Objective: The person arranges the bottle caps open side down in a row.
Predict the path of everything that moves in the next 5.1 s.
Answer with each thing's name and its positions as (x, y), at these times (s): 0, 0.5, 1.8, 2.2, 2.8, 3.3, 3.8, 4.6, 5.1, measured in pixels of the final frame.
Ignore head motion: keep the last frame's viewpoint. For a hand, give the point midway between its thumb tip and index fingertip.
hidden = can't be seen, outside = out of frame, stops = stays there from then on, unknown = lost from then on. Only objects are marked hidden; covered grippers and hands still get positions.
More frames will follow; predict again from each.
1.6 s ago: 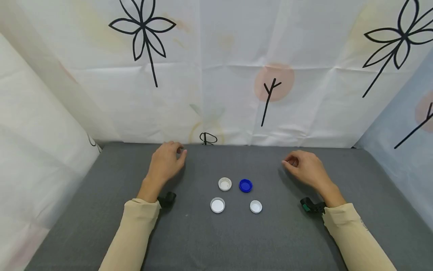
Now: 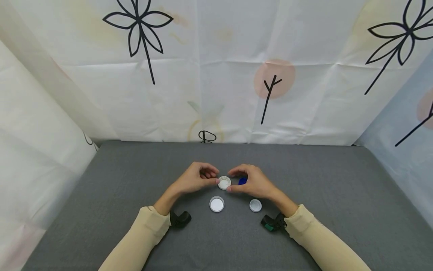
off-white bottle cap: (224, 182) (224, 182) (225, 181) (227, 175) (229, 173) (229, 172) (227, 168) stops
left hand: (218, 178) (219, 183) (221, 184) (224, 178) (225, 175) (223, 174) (222, 170) stops
right hand: (227, 183) (225, 184) (225, 184) (228, 179) (228, 177) (228, 176) (230, 172) stops

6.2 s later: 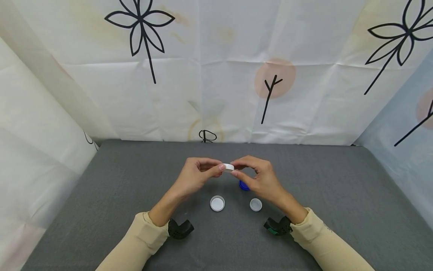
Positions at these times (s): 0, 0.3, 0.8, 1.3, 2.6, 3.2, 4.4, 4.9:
off-white bottle cap: (228, 167) (227, 166) (228, 167) (229, 168) (212, 158) (200, 155) (203, 163) (204, 163)
left hand: (223, 167) (222, 165) (224, 167) (225, 169) (210, 162) (198, 158) (200, 164) (205, 162)
right hand: (230, 171) (231, 170) (231, 171) (230, 171) (212, 162) (199, 159) (204, 165) (210, 165)

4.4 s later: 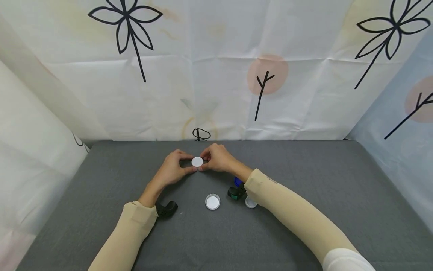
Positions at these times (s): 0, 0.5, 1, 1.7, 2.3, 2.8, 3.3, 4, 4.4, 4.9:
white bottle cap with translucent rim: (212, 202) (212, 202) (212, 202) (212, 202) (212, 202) (212, 202) (212, 202) (212, 202) (213, 202) (214, 193)
left hand: (193, 163) (198, 161) (204, 174) (209, 178) (210, 190) (209, 198) (209, 201) (208, 203) (208, 205) (211, 196)
right hand: (198, 164) (204, 164) (211, 182) (219, 187) (218, 193) (215, 199) (214, 202) (213, 205) (213, 205) (214, 197)

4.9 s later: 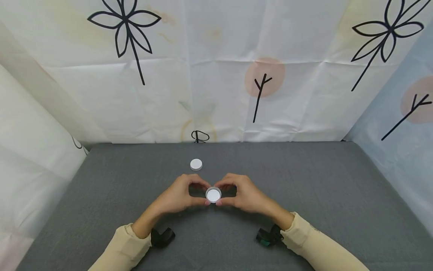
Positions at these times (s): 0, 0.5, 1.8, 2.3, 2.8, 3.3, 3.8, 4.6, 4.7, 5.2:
white bottle cap with translucent rim: (213, 195) (222, 176) (229, 166) stops
left hand: (210, 198) (219, 180) (225, 169) (225, 169) (225, 169) (224, 168) stops
right hand: (213, 198) (222, 180) unknown

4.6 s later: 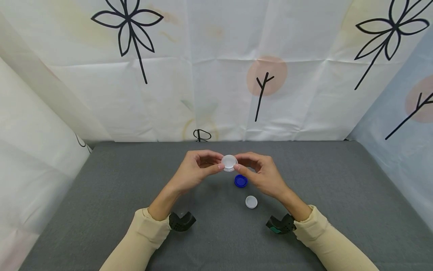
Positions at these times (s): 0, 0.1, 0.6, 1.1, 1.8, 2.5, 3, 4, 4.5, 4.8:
right hand: (233, 165) (233, 165) (234, 167) (234, 166) (233, 168) (233, 167) (233, 167) (231, 168) (227, 167) (223, 161)

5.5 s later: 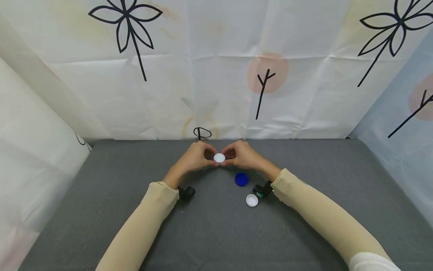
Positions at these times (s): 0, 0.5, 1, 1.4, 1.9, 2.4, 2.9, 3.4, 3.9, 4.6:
left hand: (217, 162) (215, 163) (215, 162) (219, 161) (230, 172) (237, 177) (237, 181) (237, 181) (238, 182) (238, 177)
right hand: (220, 161) (218, 162) (219, 162) (226, 161) (240, 169) (245, 174) (244, 177) (243, 180) (242, 181) (242, 177)

